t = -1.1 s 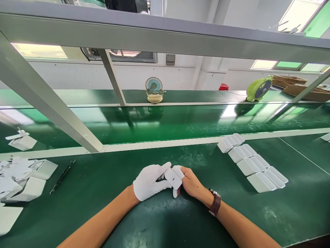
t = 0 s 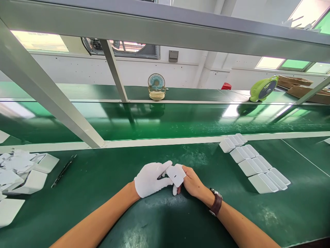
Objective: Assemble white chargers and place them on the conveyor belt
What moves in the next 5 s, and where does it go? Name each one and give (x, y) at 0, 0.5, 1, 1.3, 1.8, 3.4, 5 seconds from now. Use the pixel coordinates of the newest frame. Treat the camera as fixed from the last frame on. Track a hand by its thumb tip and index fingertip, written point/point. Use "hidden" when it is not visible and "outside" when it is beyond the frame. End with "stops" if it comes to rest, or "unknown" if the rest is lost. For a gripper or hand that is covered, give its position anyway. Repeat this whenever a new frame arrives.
white charger with plug cap: (176, 175) (174, 168) (171, 166) (173, 163) (169, 163) (169, 170) (108, 123)
left hand: (171, 177)/(172, 164) (164, 167)/(172, 158) (162, 172)/(171, 164) (164, 172)/(170, 160) (167, 168)/(169, 161) (169, 176)/(167, 176) (261, 191)/(269, 186)
right hand: (174, 170)/(175, 179) (177, 166)/(174, 162) (175, 176)/(167, 170) (178, 172)/(171, 166) (176, 171)/(169, 166) (181, 167)/(178, 165) unknown

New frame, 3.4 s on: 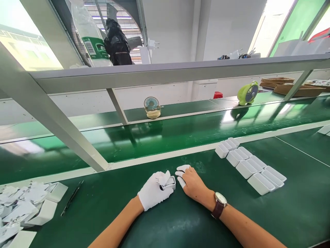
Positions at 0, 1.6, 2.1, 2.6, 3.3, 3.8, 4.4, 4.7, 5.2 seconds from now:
white charger with plug cap: (168, 182) (111, 146) (111, 146) (111, 146) (111, 146) (111, 146) (111, 146) hidden hidden
white charger shell: (260, 184) (260, 184) (254, 182) (215, 182) (167, 183) (164, 182) (163, 181) (155, 173) (156, 172)
left hand: (169, 189)/(167, 189) (254, 190)/(261, 184) (260, 198)/(267, 195) unknown

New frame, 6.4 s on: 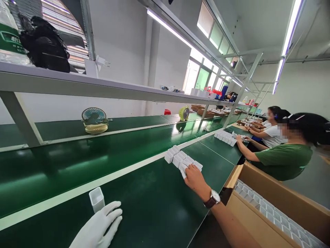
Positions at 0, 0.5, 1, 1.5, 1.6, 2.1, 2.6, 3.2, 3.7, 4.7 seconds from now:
white charger shell: (183, 167) (180, 170) (174, 164) stops
left hand: (112, 222)/(125, 213) (118, 222)/(123, 210) (115, 222)/(124, 209) (119, 221)/(124, 208) (120, 219)/(123, 208) (111, 211)/(117, 205) (100, 198)/(93, 190) (101, 199)/(96, 190) (102, 198)/(97, 190) (103, 200)/(94, 189)
right hand: (186, 174)/(185, 175) (183, 179)/(183, 181) (172, 173)/(173, 175) (168, 176)/(169, 175) (160, 181)/(159, 175) (118, 208)/(114, 199) (119, 210)/(113, 196) (119, 221)/(111, 225) (123, 202)/(117, 197) (119, 209)/(114, 199)

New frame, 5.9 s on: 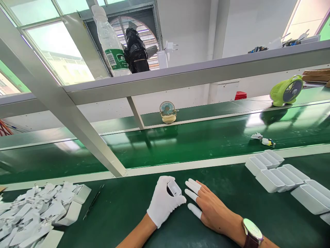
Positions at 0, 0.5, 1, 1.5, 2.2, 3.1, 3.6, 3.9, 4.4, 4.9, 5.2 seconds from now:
white charger shell: (174, 188) (174, 186) (173, 186) (173, 186) (175, 187) (176, 186) (176, 187) (176, 186) (177, 190) (181, 194) (183, 199)
circuit board with wired plug cap: (264, 141) (264, 141) (264, 141) (264, 141) (219, 146) (170, 240) (169, 236) (178, 219) (189, 208) (189, 201) (181, 205)
left hand: (180, 198)/(174, 180) (178, 193)/(172, 175) (176, 192)/(171, 174) (177, 189)/(174, 176) (179, 190)/(175, 176) (180, 191)/(176, 175) (181, 192)/(174, 174) (185, 201)/(174, 173) (180, 200)/(177, 175) (182, 201)/(179, 180) (182, 203)/(183, 181)
right hand: (193, 204)/(184, 190) (193, 204)/(183, 190) (194, 203)/(184, 192) (193, 203)/(185, 193) (216, 152)/(217, 146) (212, 217)/(198, 200) (204, 221)/(189, 200) (210, 219)/(195, 197) (214, 218)/(197, 205) (211, 209)/(199, 190) (208, 213)/(196, 197)

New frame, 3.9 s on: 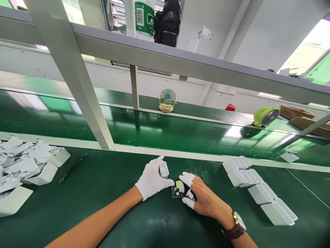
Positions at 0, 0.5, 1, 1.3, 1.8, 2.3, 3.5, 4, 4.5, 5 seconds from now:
white charger shell: (163, 169) (164, 172) (167, 176) (170, 179) (169, 182) (169, 182) (175, 181) stops
circuit board with wired plug cap: (180, 189) (193, 183) (197, 176) (190, 178) (186, 178) (185, 177) (179, 184) (176, 174) (188, 161) (197, 159)
left hand: (170, 181)/(164, 157) (165, 180)/(167, 160) (167, 181)/(169, 164) (167, 183)/(174, 165) (166, 183)/(177, 168) (166, 183)/(177, 170) (172, 186)/(179, 179) (172, 183)/(173, 177) (170, 177)/(171, 174) (176, 178)/(174, 168)
right hand: (188, 198)/(180, 179) (192, 197)/(182, 186) (193, 190)/(189, 173) (191, 193)/(188, 178) (189, 193)/(184, 177) (188, 193)/(181, 178) (183, 196)/(181, 179) (181, 191)/(177, 178) (181, 193)/(176, 183) (181, 193)/(174, 186)

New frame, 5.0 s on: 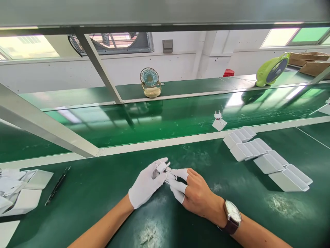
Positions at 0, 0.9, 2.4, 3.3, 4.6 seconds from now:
white charger shell: (169, 177) (168, 179) (160, 171) (162, 176) (172, 177)
circuit board with wired plug cap: (162, 169) (161, 168) (163, 159) (156, 169) (165, 179)
left hand: (168, 173)/(167, 160) (166, 174)/(169, 166) (146, 160)/(154, 154) (157, 165)/(160, 161) (169, 183)/(171, 166)
right hand: (176, 187)/(165, 184) (172, 188)/(162, 179) (174, 178)/(164, 175) (169, 181)/(159, 173) (171, 169)/(167, 180)

